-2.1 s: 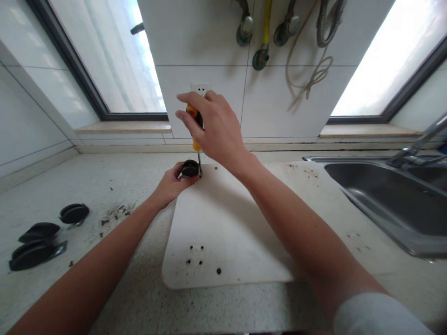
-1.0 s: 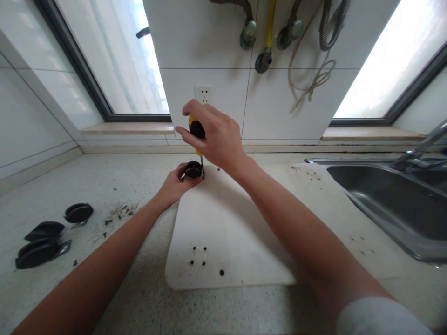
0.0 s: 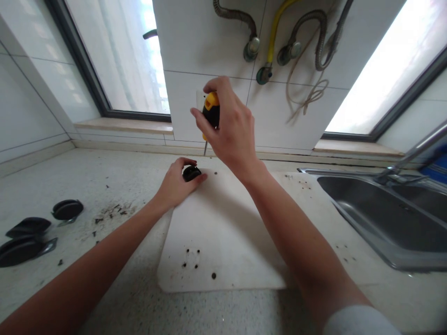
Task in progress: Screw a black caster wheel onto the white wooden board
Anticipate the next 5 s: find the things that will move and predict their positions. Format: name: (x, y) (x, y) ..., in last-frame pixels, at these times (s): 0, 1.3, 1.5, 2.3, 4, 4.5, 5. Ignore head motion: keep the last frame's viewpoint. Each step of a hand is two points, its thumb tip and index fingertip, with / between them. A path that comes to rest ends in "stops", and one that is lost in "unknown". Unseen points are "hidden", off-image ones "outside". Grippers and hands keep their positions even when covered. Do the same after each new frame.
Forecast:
yellow and black screwdriver: (210, 121) (185, 141) (186, 140) (183, 144) (230, 164) (231, 166) (224, 167)
left hand: (205, 175)/(196, 165) (222, 202)/(225, 184) (222, 202)/(225, 183) (222, 202)/(225, 183) (195, 187)/(198, 177) (108, 229)/(112, 229) (118, 221)/(119, 224)
right hand: (196, 109)/(197, 96) (176, 133)/(171, 107) (178, 130)/(174, 106) (171, 135)/(167, 121) (233, 167)/(248, 172) (232, 166)/(246, 171) unknown

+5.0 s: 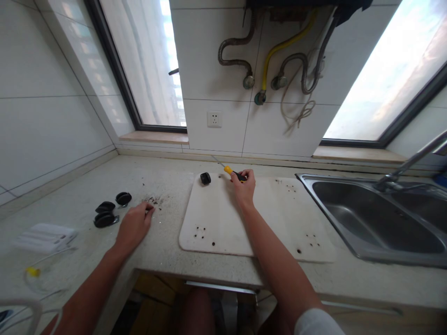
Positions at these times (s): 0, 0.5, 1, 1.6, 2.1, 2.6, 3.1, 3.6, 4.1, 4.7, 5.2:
yellow and black screwdriver: (225, 173) (218, 174) (213, 180) (214, 180) (228, 166) (230, 167) (228, 157) (199, 152) (198, 157) (197, 160) (200, 163)
small dark screw: hidden (182, 172) (181, 173) (184, 173) (205, 146) (205, 150) (201, 175) hidden hidden hidden hidden
left hand: (155, 208)/(154, 210) (183, 173)/(179, 171) (182, 174)/(181, 171) (185, 173)/(182, 171) (212, 184)/(205, 166) (212, 184)/(207, 173) (208, 181)/(204, 176) stops

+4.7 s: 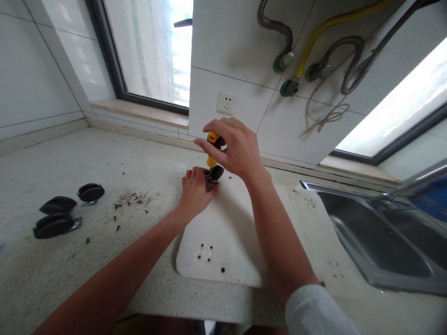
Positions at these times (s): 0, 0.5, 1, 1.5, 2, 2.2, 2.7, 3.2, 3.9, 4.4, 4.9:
yellow and black screwdriver: (213, 155) (216, 160) (218, 157) (218, 159) (218, 159) (214, 160) (218, 162) (217, 159) (235, 168) (272, 230) (260, 231)
right hand: (198, 138)/(201, 133) (207, 143)/(206, 136) (208, 148)/(208, 141) (207, 154)/(210, 145) (204, 153)/(214, 151) (202, 160)/(209, 154) (207, 159)/(214, 153) (207, 157)/(220, 153) (226, 150)/(241, 164) (264, 241)/(262, 230) (259, 258)/(250, 236)

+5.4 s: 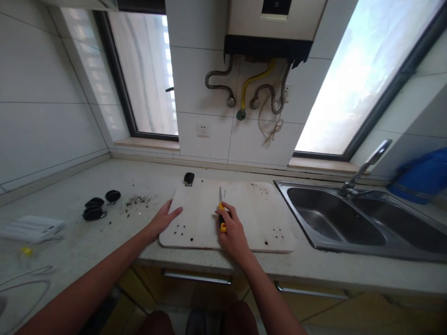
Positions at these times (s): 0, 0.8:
yellow and black screwdriver: (221, 211) (179, 156)
right hand: (223, 228)/(214, 215) (170, 147)/(177, 151)

